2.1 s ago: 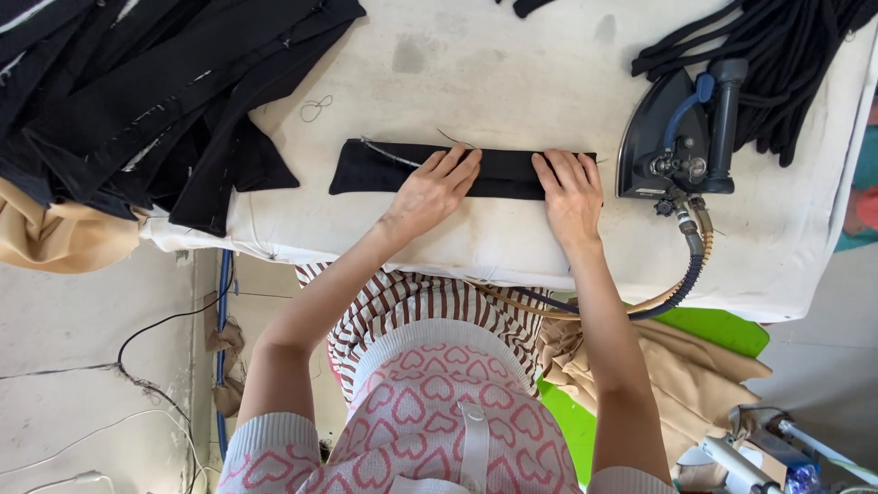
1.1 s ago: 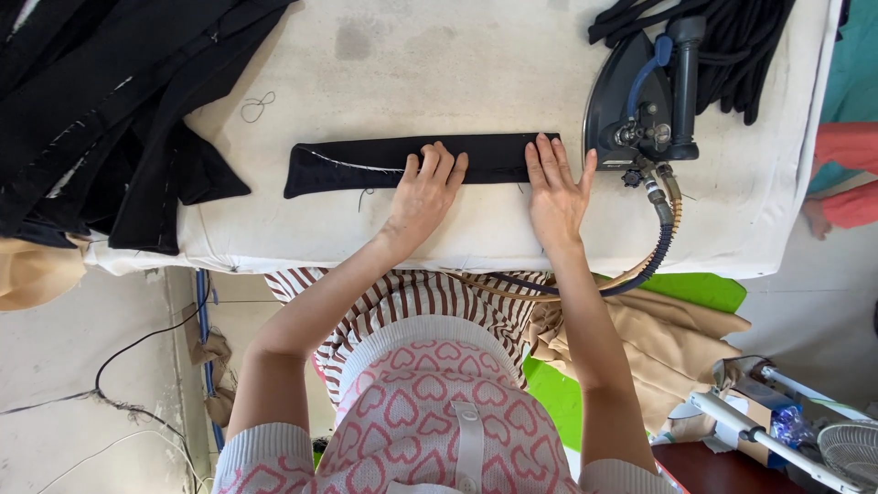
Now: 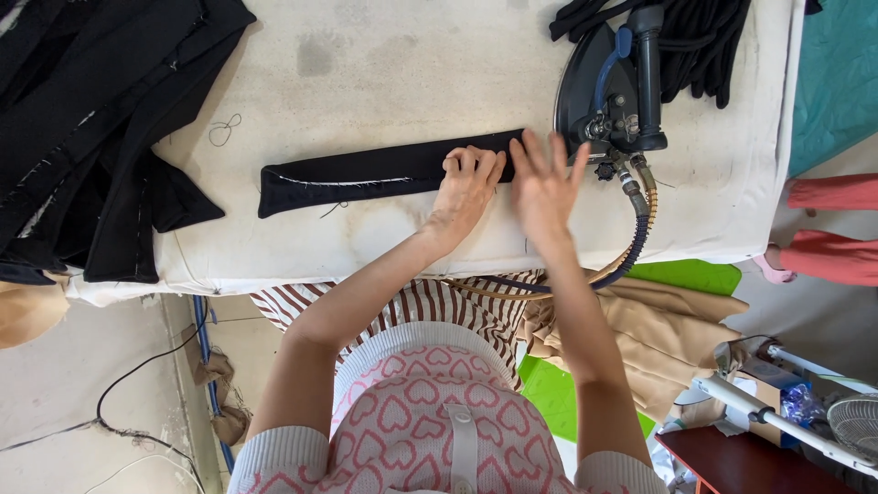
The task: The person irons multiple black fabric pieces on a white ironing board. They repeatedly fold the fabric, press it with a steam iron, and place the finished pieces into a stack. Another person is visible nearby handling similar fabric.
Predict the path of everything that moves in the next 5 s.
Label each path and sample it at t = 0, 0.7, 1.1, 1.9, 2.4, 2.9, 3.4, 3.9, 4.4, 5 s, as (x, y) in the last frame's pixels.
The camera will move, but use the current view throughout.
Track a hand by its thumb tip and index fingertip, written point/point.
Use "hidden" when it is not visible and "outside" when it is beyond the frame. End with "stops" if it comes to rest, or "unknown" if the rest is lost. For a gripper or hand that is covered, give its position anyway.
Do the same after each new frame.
dark steam iron with hoses: (609, 93) (572, 119) (539, 134) (542, 132) (541, 132) (491, 150) (381, 153) (318, 158) (311, 154) (380, 160)
left hand: (475, 184)/(502, 156) (474, 178)/(501, 157) (426, 181)/(442, 161) (276, 176)/(285, 178) (268, 179)/(285, 174) (267, 181)/(287, 179) (260, 183)/(282, 185) (169, 255)/(202, 248) (162, 257)/(177, 245) (164, 254)/(180, 245)
right hand: (521, 172)/(513, 145) (588, 97)/(599, 124) (534, 99)/(568, 130) (546, 102)/(589, 132) (546, 103)/(589, 132) (481, 142)/(522, 149) (361, 160)/(410, 153) (286, 166)/(343, 151) (283, 161)/(340, 153) (358, 165)/(407, 158)

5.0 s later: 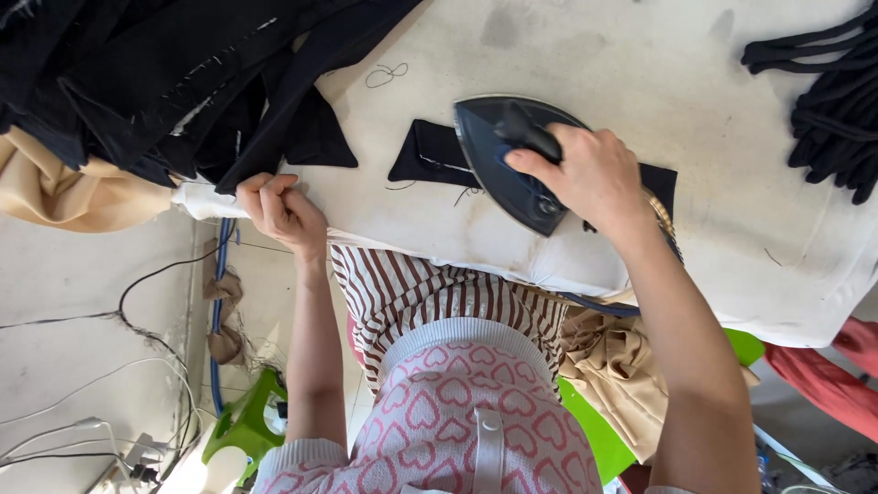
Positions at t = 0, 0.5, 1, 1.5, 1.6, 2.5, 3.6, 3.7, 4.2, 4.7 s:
dark steam iron with hoses: (523, 158) (586, 173) (706, 155) (731, 130) (732, 128) (734, 133) (768, 134) (768, 133) (741, 147) (739, 145)
black fabric strip with white edge: (532, 170) (532, 170) (532, 170) (541, 185) (491, 156) (93, 13) outside stops
black fabric strip with frayed white edge: hidden hidden hidden hidden hidden outside outside outside (799, 4) (550, 141)
left hand: (274, 187)/(294, 183) (276, 184)/(297, 182) (351, 162)/(365, 132) (445, 162)/(436, 156) (413, 124)/(398, 120) (337, 28)/outside outside outside (599, 50)/(616, 25) (493, 171)/(482, 170)
right hand: (508, 159)/(553, 165) (581, 165)/(613, 182) (742, 114)/(751, 162) (782, 85)/(764, 125) (781, 84)/(770, 119) (777, 83)/(774, 125) (788, 85)/(767, 113) (789, 83)/(766, 109) (780, 98)/(767, 123) (783, 97)/(783, 115)

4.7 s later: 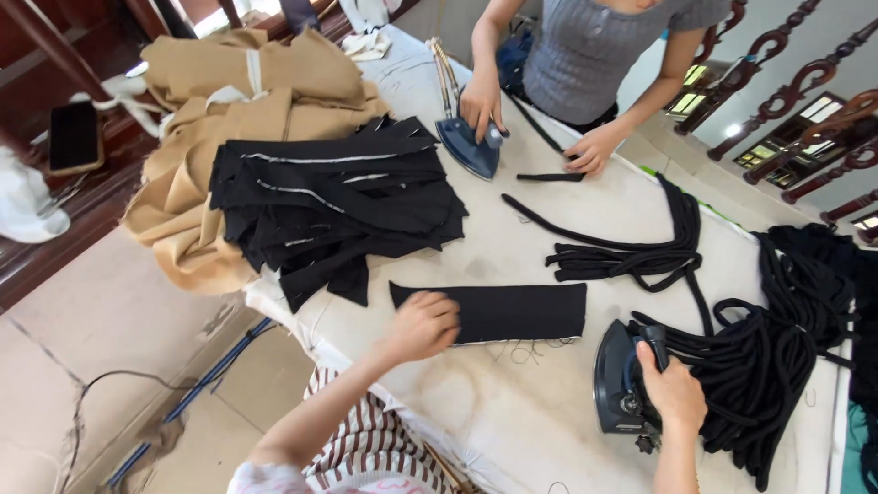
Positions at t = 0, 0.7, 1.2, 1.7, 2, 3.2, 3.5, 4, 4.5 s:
dark steam iron with hoses: (631, 377) (628, 376) (617, 362) (583, 321) (588, 319) (585, 321) (592, 322) (526, 313) (463, 306)
left hand: (458, 326)/(452, 324) (536, 362)/(548, 327) (430, 335)/(435, 311) (399, 317)/(404, 318) (397, 318)/(402, 318) (390, 313)/(393, 307) (383, 316)/(387, 305) (368, 316)/(376, 306) (338, 313)/(347, 296)
right hand: (644, 343)/(660, 368) (645, 348)/(662, 369) (636, 360)/(642, 385) (588, 301)/(614, 338) (596, 298)/(616, 334) (592, 293)/(601, 328) (603, 292)/(614, 328) (527, 295)/(550, 322) (455, 296)/(480, 315)

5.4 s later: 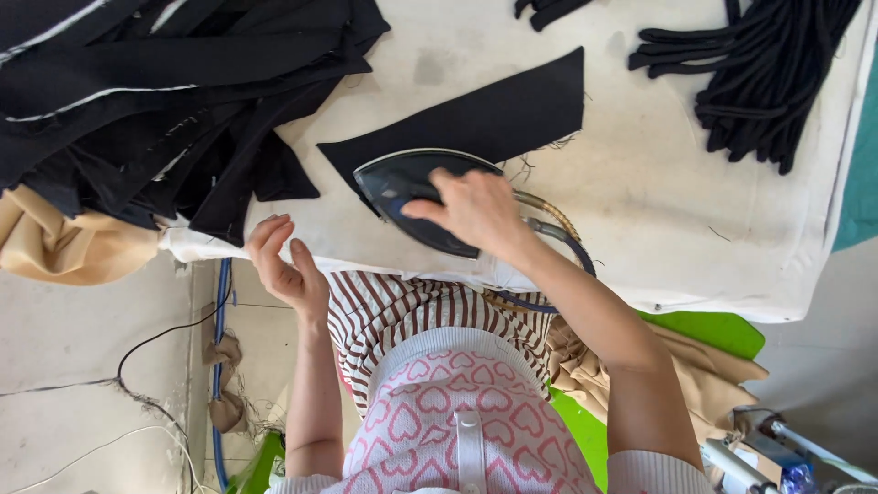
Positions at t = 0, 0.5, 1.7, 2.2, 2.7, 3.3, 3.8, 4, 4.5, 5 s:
dark steam iron with hoses: (428, 196) (635, 122) (663, 104) stops
black fabric strip with frayed white edge: (460, 133) (460, 133) (434, 170) (415, 187) (470, 197) (461, 199) (462, 205) (458, 182) (452, 181) (464, 196)
left hand: (292, 238)/(291, 225) (364, 212)/(379, 197) unknown
right hand: (402, 215)/(436, 194) (668, 71)/(679, 100) (527, 155)/(527, 151) (543, 184)/(543, 176) (555, 190)/(564, 182) (553, 185)/(561, 186) (560, 180)/(561, 178) (554, 154)/(554, 147) (515, 157)/(517, 150) (547, 184)/(545, 184)

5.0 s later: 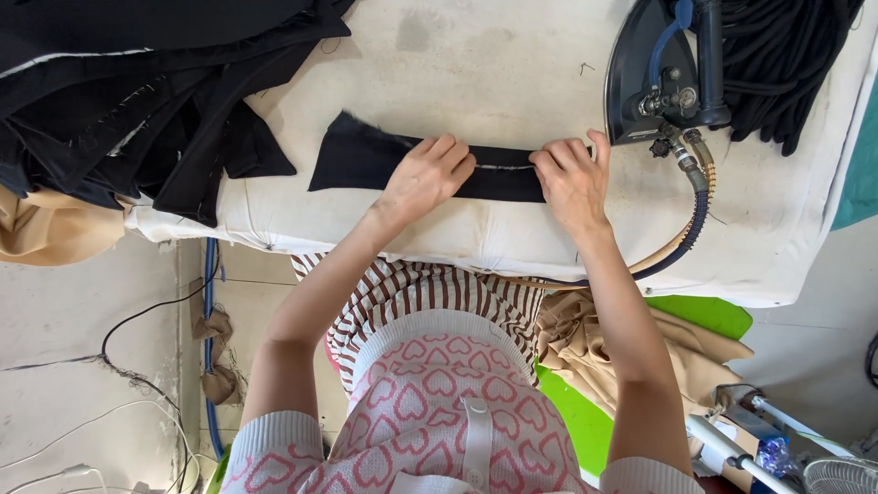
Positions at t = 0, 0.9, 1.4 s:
left hand: (463, 159)/(463, 163) (492, 197)/(492, 169) (526, 214)/(533, 164)
right hand: (538, 157)/(536, 158) (534, 202)/(531, 171) (532, 205)/(546, 164)

